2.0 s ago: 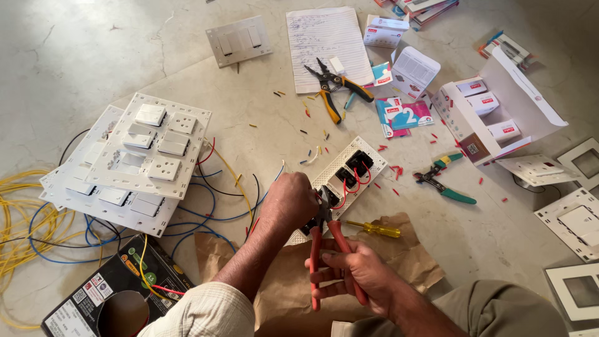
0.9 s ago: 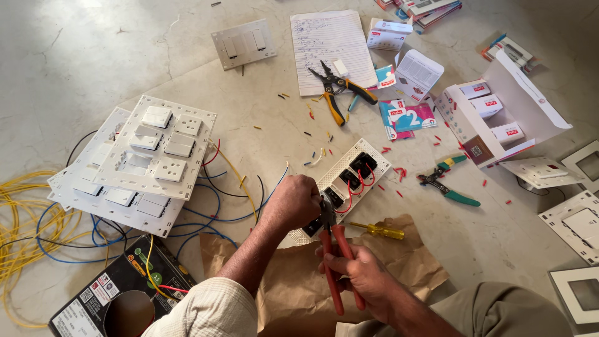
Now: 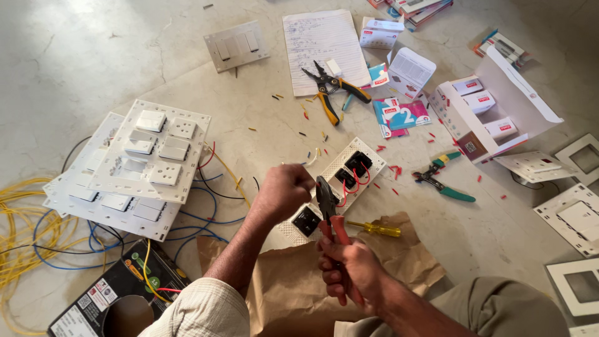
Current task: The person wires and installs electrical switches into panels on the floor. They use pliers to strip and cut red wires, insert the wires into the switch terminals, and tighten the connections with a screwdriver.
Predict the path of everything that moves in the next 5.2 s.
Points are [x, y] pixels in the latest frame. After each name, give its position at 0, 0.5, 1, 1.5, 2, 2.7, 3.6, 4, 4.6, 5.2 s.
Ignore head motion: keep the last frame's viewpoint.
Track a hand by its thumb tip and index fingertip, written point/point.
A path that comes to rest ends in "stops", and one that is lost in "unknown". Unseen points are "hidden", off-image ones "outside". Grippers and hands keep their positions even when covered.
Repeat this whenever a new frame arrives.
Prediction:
red-handled pliers: [334, 231] [395, 185] [367, 201] [349, 204] [351, 206] [361, 202] [390, 205] [390, 205] [390, 212] [440, 207]
white panel with black switch modules: [331, 191] [330, 193] [328, 168] [327, 165] [327, 165] [327, 165] [326, 168] [328, 186] [320, 191] [324, 188]
yellow screwdriver: [377, 228] [377, 228] [377, 228] [377, 228] [377, 228] [377, 228] [367, 229] [373, 209] [376, 209] [338, 260]
long red wire: [169, 290] [169, 290] [169, 290] [181, 284] [212, 274] [230, 260] [234, 260] [249, 226] [187, 287] [186, 296]
left hand: [310, 186]/[309, 185] [304, 215]/[288, 213] [310, 168]/[315, 164] [328, 200]/[335, 198] [325, 193]/[326, 193] [347, 193]/[321, 194] [324, 208]/[320, 198] [299, 211]/[306, 213] [304, 212]/[302, 176] [306, 213]/[311, 177]
right hand: [324, 237]/[324, 250] [385, 192]/[371, 189] [360, 216]/[355, 209] [352, 220]/[353, 206] [353, 221]/[356, 215] [356, 210]/[357, 226] [373, 242]/[367, 220] [371, 219]/[370, 219] [370, 233]/[373, 206] [339, 282]/[343, 256]

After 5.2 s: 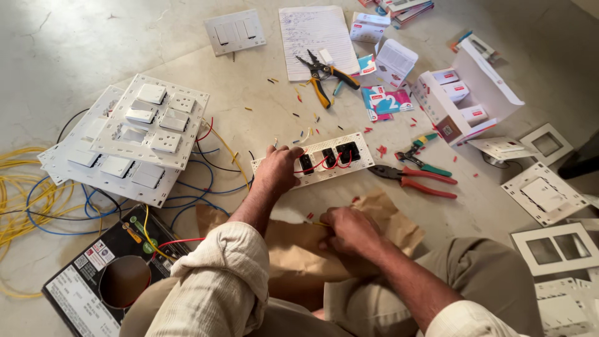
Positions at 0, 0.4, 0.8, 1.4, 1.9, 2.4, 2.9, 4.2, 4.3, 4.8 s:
white panel with black switch modules: [313, 162] [314, 173] [319, 184] [321, 190] [315, 186] stops
yellow screwdriver: [323, 224] [319, 215] [329, 212] [345, 206] [346, 179] [332, 170] [341, 193] hidden hidden [346, 153]
long red wire: [187, 240] [190, 243] [185, 247] [176, 256] [179, 251] [179, 251] [186, 242] stops
left hand: [295, 185]/[301, 152] [291, 190]/[301, 163] [296, 201]/[306, 172] [315, 206]/[308, 160] [311, 169]/[306, 176] [305, 180]/[305, 184] [310, 178]/[316, 175] [309, 164]/[311, 162] stops
right hand: [323, 243]/[327, 222] [323, 217]/[329, 219] [317, 226]/[330, 215] [339, 219]/[338, 201] [340, 184]/[346, 174] [325, 177]/[324, 166] [326, 172]/[325, 180] [325, 170]/[325, 157] [325, 166]/[323, 161] [328, 162]/[323, 160]

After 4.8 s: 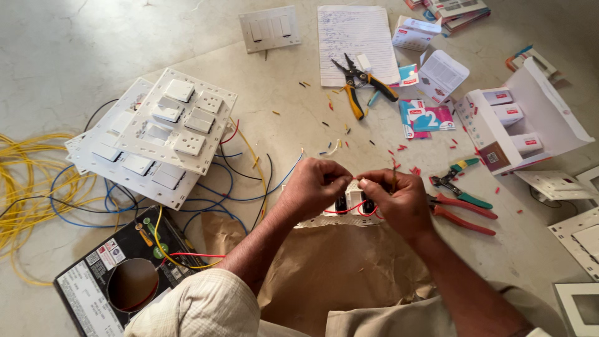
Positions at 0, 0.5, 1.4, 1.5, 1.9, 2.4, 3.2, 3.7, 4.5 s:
white panel with black switch modules: [345, 206] [345, 206] [351, 200] [352, 199] [356, 201] [358, 205] [358, 199] [367, 193] [372, 196]
yellow screwdriver: [394, 183] [397, 182] [376, 190] [379, 195] [380, 195] [362, 195] [362, 201] [373, 200] hidden
long red wire: [205, 256] [198, 256] [266, 229] [268, 230] [280, 230] [286, 223] [278, 219] [289, 216] [299, 217]
left hand: [348, 180]/[349, 180] [346, 189]/[347, 190] [325, 195]/[327, 193] [329, 196]/[328, 193] [331, 193]/[333, 189] [332, 195]/[337, 192] [343, 193]/[346, 191] [347, 186]/[350, 185] [355, 194]/[356, 188]
right hand: [364, 182]/[358, 178] [361, 190]/[358, 189] [378, 204]/[374, 184] [373, 204]/[374, 189] [371, 205]/[373, 187] [364, 201]/[356, 193] [370, 205]/[359, 198] [370, 208]/[373, 197] [371, 206]/[387, 199]

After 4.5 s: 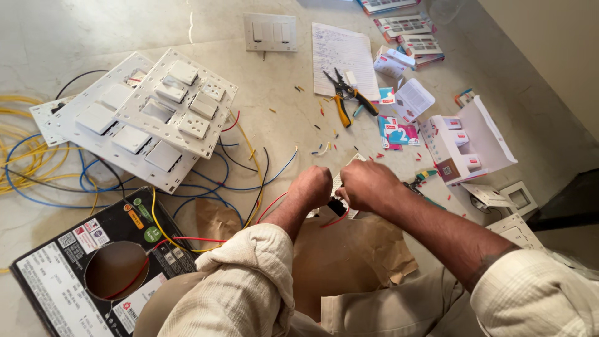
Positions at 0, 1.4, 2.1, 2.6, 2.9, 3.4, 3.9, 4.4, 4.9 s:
white panel with black switch modules: [337, 195] [339, 195] [339, 196] [339, 196] [339, 197] [340, 197] [340, 195] [340, 194] [342, 181]
long red wire: [268, 209] [268, 210] [269, 212] [268, 213] [269, 213] [270, 213] [269, 213] [272, 211] [196, 237]
left hand: [323, 192]/[324, 187] [327, 197]/[324, 191] [326, 193]/[325, 192] [330, 199]/[326, 194] [328, 191]/[327, 191] [328, 192]/[328, 193] [331, 195]/[327, 192] [336, 206]/[326, 190] [336, 198]/[320, 183]
right hand: [343, 198]/[356, 193] [345, 198]/[356, 196] [350, 197]/[351, 191] [346, 203]/[358, 198] [345, 208]/[360, 201] [350, 205]/[356, 196] [351, 204]/[354, 191] [352, 200]/[357, 196] [359, 203]/[365, 192]

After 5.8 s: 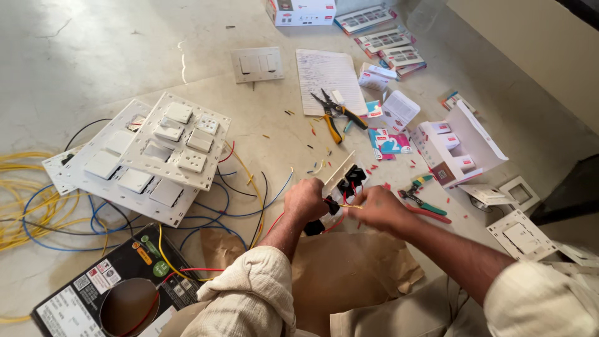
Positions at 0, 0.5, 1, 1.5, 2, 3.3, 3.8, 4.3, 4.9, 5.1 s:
white panel with black switch modules: [334, 192] [334, 192] [331, 190] [331, 190] [328, 184] [319, 195] [313, 192] [327, 192] [329, 196] [329, 196]
yellow screwdriver: [356, 207] [356, 206] [354, 209] [348, 204] [343, 192] [351, 212] hidden hidden hidden hidden
long red wire: [271, 226] [270, 221] [203, 270] [203, 270] [203, 270] [187, 273] [183, 261] [184, 251] [199, 246] [198, 247]
left hand: [326, 206]/[319, 197] [320, 201]/[320, 191] [319, 202]/[318, 193] [321, 199]/[320, 184] [319, 198]/[316, 190] [290, 195]/[290, 190] [304, 184]/[304, 183] [289, 191]/[282, 198] [286, 204]/[288, 211] [286, 199]/[291, 206]
right hand: [349, 206]/[359, 202] [349, 206]/[358, 206] [346, 209]/[352, 207] [341, 207]/[355, 211] [359, 201]/[355, 191] [347, 219]/[358, 219] [313, 197]/[314, 176] [320, 182]/[325, 181] stops

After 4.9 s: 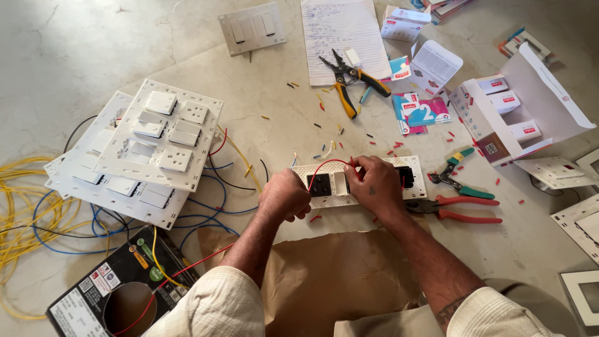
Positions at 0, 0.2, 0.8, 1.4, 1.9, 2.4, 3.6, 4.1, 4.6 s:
red-handled pliers: [449, 208] [449, 208] [449, 208] [442, 213] [357, 236] [342, 219] stops
long red wire: [212, 255] [210, 256] [208, 254] [207, 253] [205, 253] [200, 255] [206, 255] [202, 258] [200, 259]
green-handled wire stripper: [457, 174] [457, 174] [457, 174] [452, 177] [456, 187] stops
left hand: [302, 199]/[305, 207] [302, 195]/[308, 201] [297, 194]/[302, 201] [294, 189]/[301, 195] [302, 191]/[304, 193] [308, 196]/[307, 199] [306, 208]/[302, 215] [307, 207]/[306, 212] [307, 207]/[305, 211]
right hand: [346, 168]/[352, 165] [347, 166]/[352, 167] [399, 188]/[401, 160] [465, 227]/[462, 199] [356, 244]/[351, 241] [341, 235]/[345, 242] [338, 233]/[349, 236] [333, 231]/[342, 237] [326, 239]/[331, 245]

